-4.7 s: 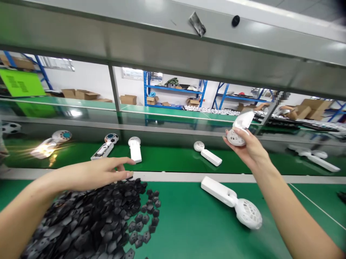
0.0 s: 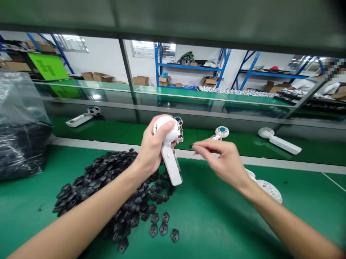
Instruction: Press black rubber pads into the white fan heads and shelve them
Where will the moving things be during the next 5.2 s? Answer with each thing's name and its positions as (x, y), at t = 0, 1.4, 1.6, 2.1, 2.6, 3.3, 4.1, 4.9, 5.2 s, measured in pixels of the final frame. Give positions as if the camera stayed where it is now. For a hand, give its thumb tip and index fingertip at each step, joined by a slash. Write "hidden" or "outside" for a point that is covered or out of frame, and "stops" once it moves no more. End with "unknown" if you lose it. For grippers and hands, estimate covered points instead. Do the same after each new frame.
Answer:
white handheld fan: (169, 147) (186, 158) (186, 158) (181, 157) (176, 147) (173, 146) (189, 176) (188, 183) (181, 147)
black pentagon rubber pad: (192, 147) (192, 150) (190, 149) (185, 145) (182, 141) hidden hidden hidden hidden
left hand: (176, 120)/(172, 120) (186, 137)/(186, 138) (203, 150)/(187, 140) (195, 145)/(186, 139) (194, 139)/(182, 132) (192, 135)/(180, 130) (195, 142)/(188, 143) (194, 149)/(189, 149) (194, 133)/(181, 129)
right hand: (191, 149)/(188, 151) (191, 149)/(194, 156) (189, 155)/(192, 160) (202, 147)/(199, 148) (180, 189)/(177, 191) (186, 189)/(189, 197) (185, 156)/(188, 158) (182, 160)/(197, 158) (191, 148)/(197, 149)

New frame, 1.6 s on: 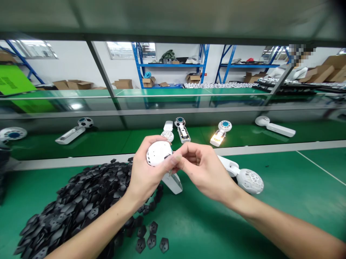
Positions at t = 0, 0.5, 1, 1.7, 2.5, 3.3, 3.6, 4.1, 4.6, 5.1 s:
white handheld fan: (165, 164) (162, 163) (156, 153) (154, 152) (171, 182) (171, 190) (161, 153) (156, 149) stops
black pentagon rubber pad: (168, 153) (164, 149) (161, 146) hidden hidden hidden hidden hidden hidden hidden
left hand: (181, 153)/(167, 144) (174, 148)/(166, 143) (173, 142)/(161, 136) (171, 138)/(160, 134) (174, 145)/(169, 147) (175, 152)/(171, 152) (170, 136)/(159, 133) (164, 130)/(162, 135) (164, 132)/(163, 135) (164, 133)/(163, 136)
right hand: (166, 161)/(171, 165) (180, 149)/(178, 150) (170, 194)/(167, 196) (176, 193)/(179, 200) (165, 161)/(169, 163) (163, 166)/(180, 161) (167, 154)/(176, 153) (167, 186)/(166, 186) (165, 189)/(165, 191) (165, 195)/(166, 192)

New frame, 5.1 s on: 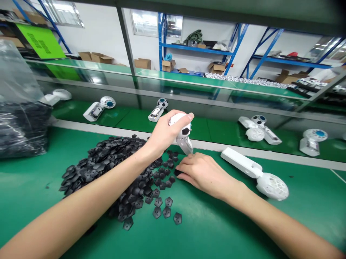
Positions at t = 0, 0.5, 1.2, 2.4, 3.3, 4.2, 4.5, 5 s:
white handheld fan: (182, 131) (185, 135) (188, 136) (191, 148) (183, 134) (191, 138) (196, 116) (195, 108)
black pentagon rubber pad: (177, 173) (184, 165) (205, 140) hidden hidden hidden hidden hidden
black pentagon rubber pad: hidden hidden hidden hidden (173, 178) (203, 151) (213, 128) (207, 131)
left hand: (196, 116)/(189, 120) (194, 116)/(189, 130) (192, 125)/(195, 126) (202, 139)/(205, 148) (186, 100)/(184, 121) (203, 129)/(199, 135) (211, 139)/(205, 120) (214, 142)/(209, 120)
right hand: (179, 175)/(179, 174) (182, 171)/(181, 176) (204, 139)/(208, 150) (201, 162)/(209, 152) (176, 183)/(178, 183) (205, 152)/(207, 157) (214, 124)/(218, 132) (208, 129)/(212, 139)

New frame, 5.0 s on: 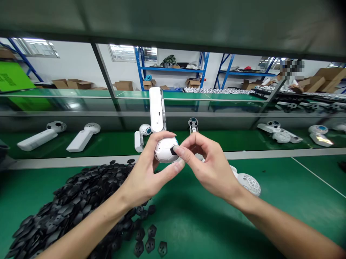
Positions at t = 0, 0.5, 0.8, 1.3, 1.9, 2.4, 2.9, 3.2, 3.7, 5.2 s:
white handheld fan: (161, 131) (153, 127) (137, 130) (130, 123) hidden (173, 118) (179, 136) (183, 146) (191, 133) (135, 127)
black pentagon rubber pad: hidden hidden hidden hidden (165, 157) (168, 144) hidden hidden hidden hidden
left hand: (182, 159)/(176, 139) (171, 147)/(167, 143) (160, 135)/(158, 134) (157, 132)/(155, 127) (147, 133)/(135, 126) (172, 155)/(159, 127) (166, 150)/(160, 140) (177, 155)/(168, 145) (162, 142)/(166, 142) (142, 130)/(138, 130)
right hand: (174, 148)/(180, 156) (173, 155)/(166, 158) (173, 152)/(172, 162) (162, 181)/(165, 183) (163, 159)/(163, 163) (163, 146)/(173, 150) (153, 169)/(167, 163) (156, 171)/(156, 172) (145, 167)/(163, 156) (166, 165)/(175, 172)

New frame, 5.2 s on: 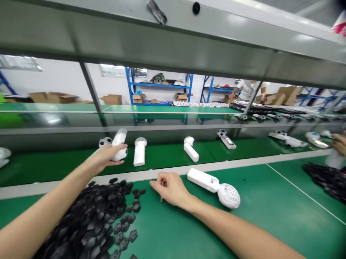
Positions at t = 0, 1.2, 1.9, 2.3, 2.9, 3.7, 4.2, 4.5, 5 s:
white handheld fan: (119, 145) (175, 152) stops
white handheld fan: (4, 156) (25, 158) (87, 142) (109, 160) (154, 185) (138, 191) (143, 193) (139, 193) (132, 182)
black pentagon rubber pad: hidden hidden hidden hidden (163, 150) (145, 189) (144, 191) (144, 193) (141, 176)
left hand: (128, 146)/(124, 147) (51, 149)/(24, 158) (106, 127)/(100, 130) (138, 136)/(138, 141) (161, 162)/(157, 172) (145, 162)/(149, 177) (146, 168)/(147, 186) (146, 166)/(146, 185) (134, 151)/(141, 163)
right hand: (152, 183)/(161, 190) (151, 185)/(161, 192) (148, 192)/(150, 195) (156, 185)/(154, 192) (163, 154)/(162, 153) (141, 192)/(150, 193) (130, 212)/(157, 187) (128, 198)/(155, 191) (129, 218)/(136, 192)

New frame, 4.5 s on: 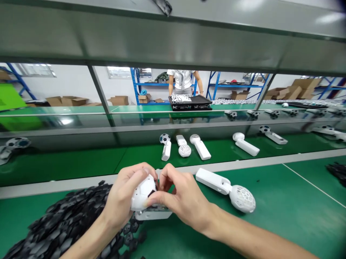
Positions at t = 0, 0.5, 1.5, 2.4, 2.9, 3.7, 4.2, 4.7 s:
white handheld fan: (147, 198) (142, 182) (124, 166) (149, 183) (158, 211) (154, 211) (150, 208) (149, 173)
black pentagon rubber pad: (152, 194) (148, 177) (118, 155) (137, 165) (147, 170) hidden hidden hidden
black pentagon rubber pad: hidden hidden (147, 238) (151, 179) (153, 185) hidden hidden hidden
left hand: (153, 166)/(154, 186) (140, 151)/(148, 164) (122, 138)/(122, 141) (159, 159)/(152, 162) (153, 155)/(153, 168) (163, 167)/(159, 180) (157, 157)/(152, 168) (167, 165)/(158, 162)
right hand: (136, 200)/(164, 192) (138, 220)/(144, 192) (147, 244)/(145, 244) (153, 185)/(151, 183) (150, 187)/(153, 191) (143, 208)/(163, 193) (143, 188)/(158, 179) (149, 220)/(149, 223)

